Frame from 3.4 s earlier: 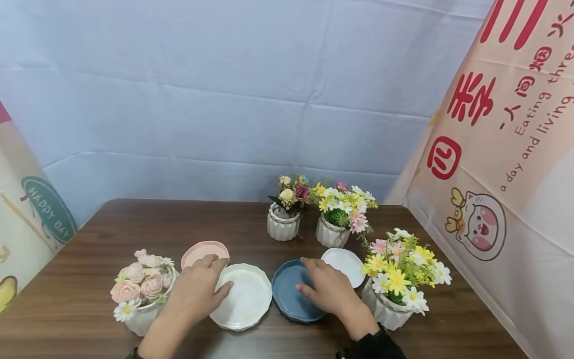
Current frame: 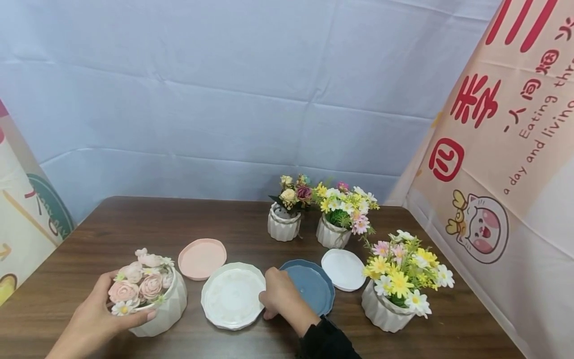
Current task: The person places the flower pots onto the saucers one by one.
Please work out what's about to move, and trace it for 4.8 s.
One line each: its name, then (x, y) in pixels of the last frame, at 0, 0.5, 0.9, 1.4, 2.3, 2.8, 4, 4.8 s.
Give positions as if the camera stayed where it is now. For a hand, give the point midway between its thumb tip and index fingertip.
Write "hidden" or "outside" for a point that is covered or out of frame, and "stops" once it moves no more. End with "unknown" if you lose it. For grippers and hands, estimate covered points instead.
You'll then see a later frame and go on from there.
white pot with pale pink roses: (150, 295) (149, 297) (149, 296) (149, 296) (146, 296) (143, 296) (131, 293) (143, 291)
large white faceted saucer: (233, 296) (234, 298) (230, 299) (224, 306) stops
right hand: (274, 295) (275, 293) (271, 293) (265, 297) (261, 298) stops

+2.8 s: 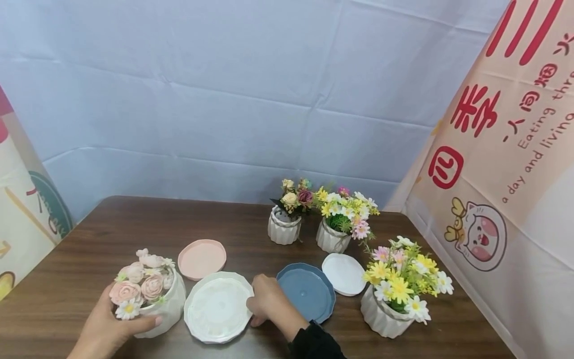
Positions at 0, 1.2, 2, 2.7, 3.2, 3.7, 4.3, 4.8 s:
white pot with pale pink roses: (149, 296) (136, 291) (148, 291) (169, 292) (195, 291) (209, 298) (219, 297) (221, 297)
large white faceted saucer: (219, 307) (219, 308) (219, 307) (222, 308) (225, 310) (224, 315) stops
left hand: (150, 296) (136, 290) (146, 289) (170, 292) (196, 291) (214, 300) (223, 300) (224, 298)

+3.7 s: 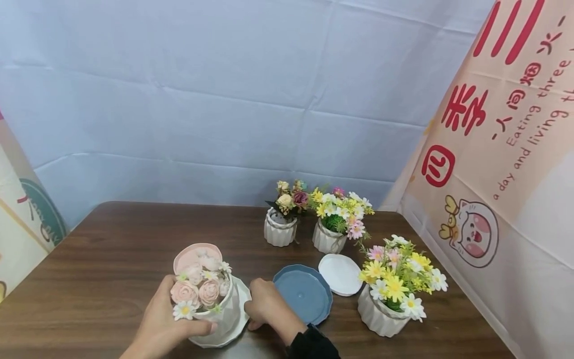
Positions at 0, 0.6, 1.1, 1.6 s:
white pot with pale pink roses: (205, 301) (215, 300) stops
left hand: (210, 304) (219, 303) stops

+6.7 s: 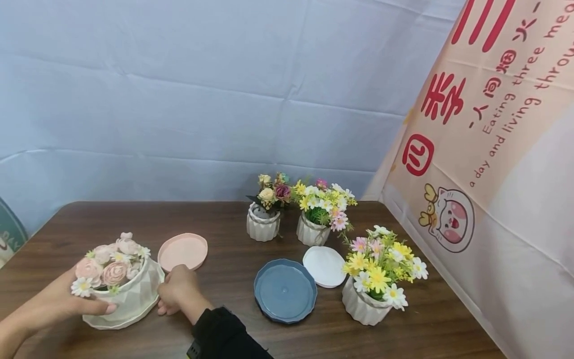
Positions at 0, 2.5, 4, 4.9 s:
left hand: (118, 275) (127, 336) (194, 305) (190, 275)

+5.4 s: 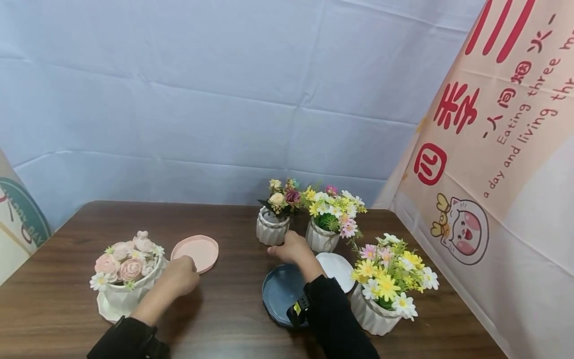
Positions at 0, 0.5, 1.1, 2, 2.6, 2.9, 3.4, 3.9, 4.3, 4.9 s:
small pink saucer: (195, 254) (209, 261) (210, 263) (214, 264) stops
right hand: (281, 247) (291, 225) (285, 218) (284, 218) (285, 218) (285, 218) (282, 219) (282, 219) (283, 217) (284, 214)

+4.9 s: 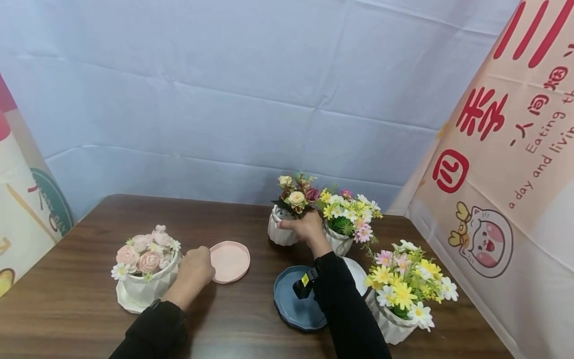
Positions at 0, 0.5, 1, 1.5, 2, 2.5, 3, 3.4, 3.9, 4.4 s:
small white pot with cream and purple roses: (289, 213) (283, 217) (270, 224) (258, 228) (244, 231) (235, 235) (232, 239) stops
right hand: (297, 215) (291, 217) (279, 223) (267, 225) (251, 229) (242, 232) (238, 235) (237, 237) (238, 241) (238, 241)

